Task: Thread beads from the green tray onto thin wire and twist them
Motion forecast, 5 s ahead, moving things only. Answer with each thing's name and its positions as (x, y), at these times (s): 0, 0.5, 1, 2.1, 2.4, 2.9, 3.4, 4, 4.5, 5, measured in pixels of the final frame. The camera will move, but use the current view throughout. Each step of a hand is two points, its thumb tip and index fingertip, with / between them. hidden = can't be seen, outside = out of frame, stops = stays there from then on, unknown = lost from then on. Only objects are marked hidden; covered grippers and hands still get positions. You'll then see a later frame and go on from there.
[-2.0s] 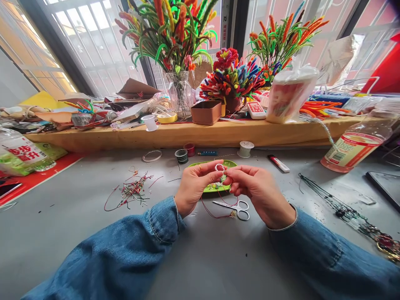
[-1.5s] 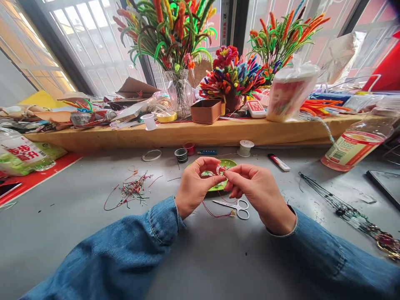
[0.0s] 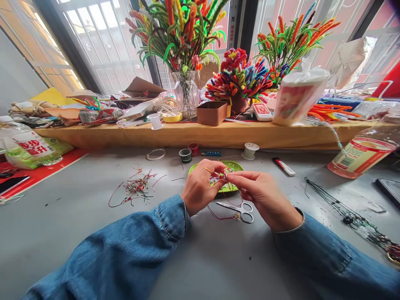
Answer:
red cord with ring charms: (222, 177) (226, 178) (225, 183) (228, 178) (218, 176) (209, 184) (208, 186) stops
left hand: (227, 180)/(226, 170) (227, 174)/(228, 172) (230, 168)/(231, 168) (224, 169)/(229, 175) (212, 160)/(220, 160) (202, 154)/(206, 152) (195, 149)/(198, 145) (192, 148)/(197, 143) (193, 148)/(197, 144) (189, 146)/(193, 142)

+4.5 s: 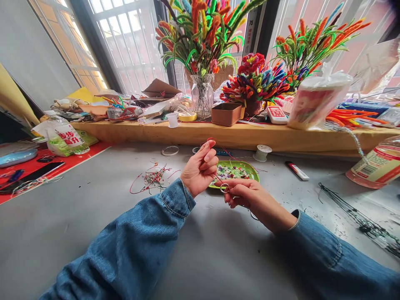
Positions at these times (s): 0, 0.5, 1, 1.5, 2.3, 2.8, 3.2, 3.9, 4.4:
red cord with ring charms: (223, 185) (222, 183) (220, 181) (223, 180) (223, 183) (234, 178) stops
left hand: (210, 146)/(215, 141) (206, 144)/(210, 140) (209, 142)/(214, 139) (208, 143)/(212, 139) (220, 139)/(226, 135) (225, 154)/(236, 163) (233, 174)/(232, 175) (233, 172)/(236, 171) (240, 182)/(237, 175)
right hand: (230, 190)/(217, 185) (229, 184)/(221, 183) (222, 182)/(219, 186) (229, 179)/(224, 181) (228, 183)/(220, 180) (236, 173)/(230, 175) (242, 170)/(236, 171) stops

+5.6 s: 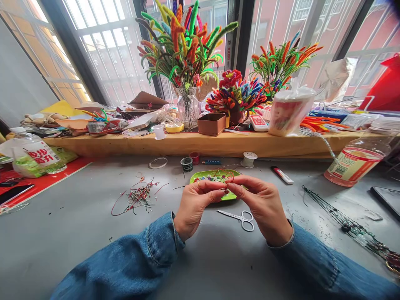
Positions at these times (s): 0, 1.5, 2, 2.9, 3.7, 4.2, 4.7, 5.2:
left hand: (225, 193)/(225, 187) (217, 181)/(229, 188) (221, 184)/(230, 186) (224, 189)/(231, 191) stops

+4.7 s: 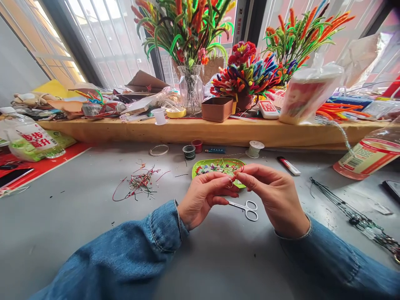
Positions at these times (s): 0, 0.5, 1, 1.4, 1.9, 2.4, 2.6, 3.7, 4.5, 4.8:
red cord with ring charms: (233, 178) (235, 180) (237, 183) (235, 184) (234, 184) (234, 183) (234, 181) (236, 169) (222, 174) (221, 175)
left hand: (230, 178)/(234, 180) (232, 181)/(235, 181) (233, 184)/(235, 186) (231, 183)/(233, 184) (233, 185)/(236, 183) (231, 183)/(236, 182) (229, 182)/(234, 181) (218, 174)/(220, 173) (217, 173)/(218, 173) (215, 173)/(217, 174)
right hand: (239, 176)/(238, 176) (240, 176)/(240, 177) (251, 169)/(248, 173) (251, 161)/(242, 165) (242, 173)/(239, 184) (245, 176)/(251, 191) (260, 160)/(261, 165) (344, 122)/(342, 135) (243, 181)/(236, 178) (244, 185)/(236, 180)

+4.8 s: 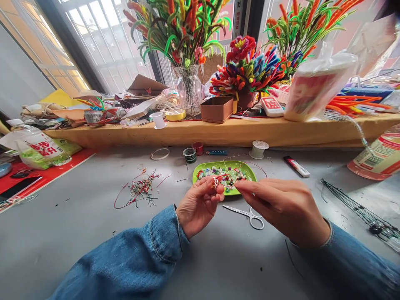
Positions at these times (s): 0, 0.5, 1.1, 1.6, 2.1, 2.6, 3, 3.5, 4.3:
red cord with ring charms: (221, 182) (221, 181) (221, 184) (223, 186) (230, 182) (232, 184) (233, 188) stops
left hand: (215, 179)/(216, 180) (216, 180)/(218, 179) (218, 181)/(222, 181) (218, 182)/(222, 182) (224, 180)/(227, 180) (227, 182)/(230, 183) (228, 185)/(231, 188) (227, 183)/(238, 189) (242, 203)/(237, 193)
right hand: (246, 192)/(237, 187) (245, 193)/(236, 187) (239, 197)/(231, 192) (238, 195)/(231, 189) (244, 180)/(249, 199) (243, 173)/(238, 166) (236, 181)/(237, 205) (238, 179)/(230, 186) (237, 179)/(231, 184)

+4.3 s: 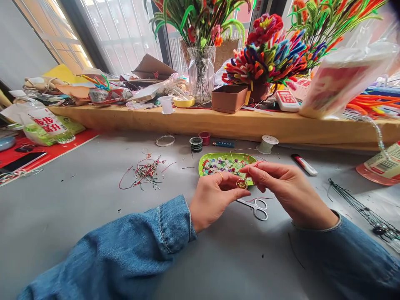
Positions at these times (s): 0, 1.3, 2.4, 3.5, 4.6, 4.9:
red cord with ring charms: (242, 181) (254, 176) (254, 180) (249, 184) (247, 183) (253, 184)
left hand: (252, 194)/(246, 184) (252, 179)/(257, 175) (248, 185)/(249, 179) (250, 179)/(245, 186) (252, 183)/(256, 179) (253, 192)/(255, 194)
right hand: (250, 169)/(242, 174) (257, 167)/(246, 174) (258, 180)/(252, 175) (258, 176)/(251, 173) (252, 177)/(240, 177) (259, 163)/(252, 167)

